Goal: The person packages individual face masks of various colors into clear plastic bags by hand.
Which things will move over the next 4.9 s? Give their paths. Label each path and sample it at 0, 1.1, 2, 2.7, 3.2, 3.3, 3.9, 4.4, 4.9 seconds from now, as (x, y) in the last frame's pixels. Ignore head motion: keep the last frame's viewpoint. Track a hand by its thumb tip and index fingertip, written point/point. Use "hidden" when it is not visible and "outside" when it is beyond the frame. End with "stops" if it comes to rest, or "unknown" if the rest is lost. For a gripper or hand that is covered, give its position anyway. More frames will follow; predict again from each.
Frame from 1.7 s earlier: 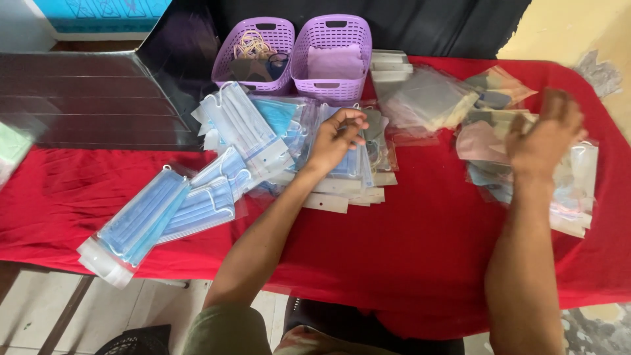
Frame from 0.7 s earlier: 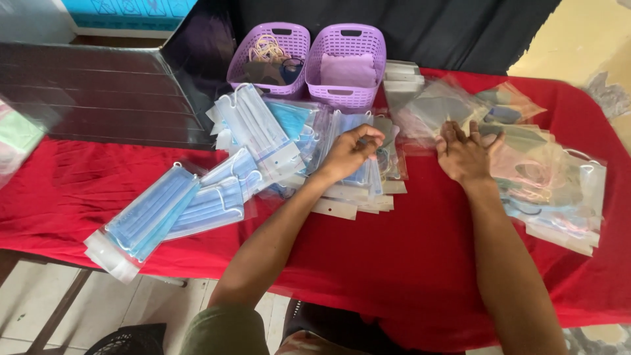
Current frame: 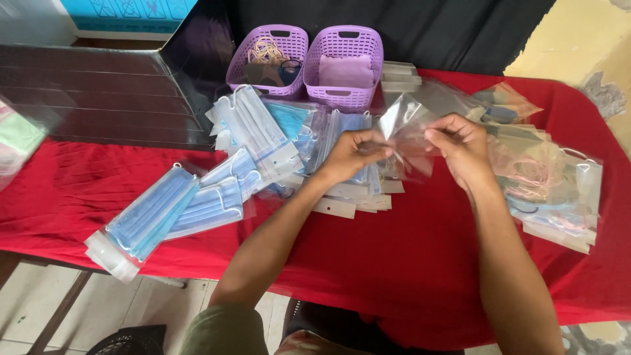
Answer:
clear plastic bag: (407, 133) (410, 139) (402, 139) (396, 131) (393, 147) (391, 148) (392, 138) (383, 144) (394, 129)
dark blue face mask: (289, 71) (289, 71) (297, 68) (392, 120) (400, 158) stops
left hand: (393, 155)/(394, 142) (297, 66)/(289, 69) (286, 63)/(282, 59) (380, 108)/(398, 109) (391, 145)/(392, 145) (390, 149)/(387, 142) (368, 118)/(352, 90) (364, 122)/(349, 93) (388, 163)/(391, 132)
right hand: (424, 131)/(429, 124) (430, 124)/(427, 126) (420, 127)/(418, 128) (427, 128)/(427, 123) (406, 142)/(403, 133) (406, 141)/(404, 133) (411, 141)/(409, 133) stops

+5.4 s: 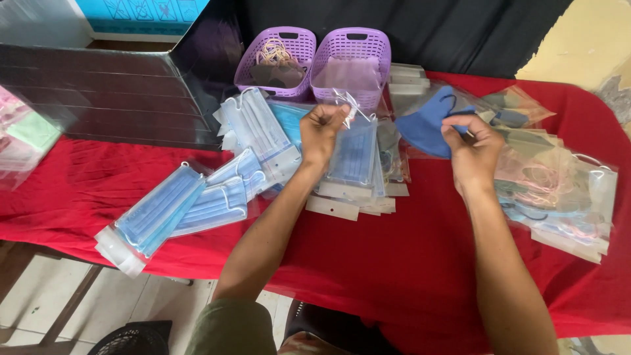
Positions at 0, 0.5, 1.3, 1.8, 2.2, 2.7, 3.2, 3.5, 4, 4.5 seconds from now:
clear plastic bag: (352, 91) (344, 92) (355, 96) (362, 89) (368, 92) (376, 95) (388, 100) stops
dark blue face mask: (432, 123) (397, 130) (398, 123) (388, 103) (378, 100) (383, 102) (389, 104) (393, 110) (383, 107) (383, 104)
left hand: (350, 106)/(345, 108) (335, 102)/(334, 109) (359, 111)/(358, 113) (359, 112)/(367, 99) (358, 113)/(372, 106) (366, 113)/(381, 111) (382, 130)/(388, 136) (378, 113)/(385, 94) (380, 121)/(395, 121) (382, 132)/(391, 150)
right hand: (445, 129)/(445, 120) (411, 143)/(408, 123) (409, 140)/(412, 121) (389, 157)/(402, 112) (379, 164)/(387, 118) (406, 148)/(403, 116) (414, 143)/(405, 112) (416, 144)/(407, 115) (401, 155)/(393, 119) (395, 162)/(392, 117)

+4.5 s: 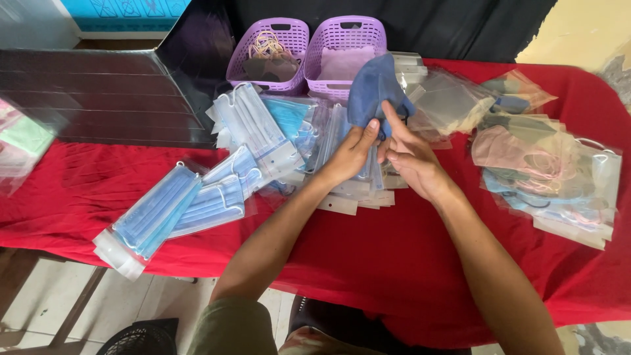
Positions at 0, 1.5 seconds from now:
clear plastic bag: (381, 95) (374, 109)
dark blue face mask: (378, 95) (379, 107)
left hand: (377, 124)/(387, 142) (358, 108)/(359, 109)
right hand: (392, 155)/(388, 108) (403, 127)/(391, 118)

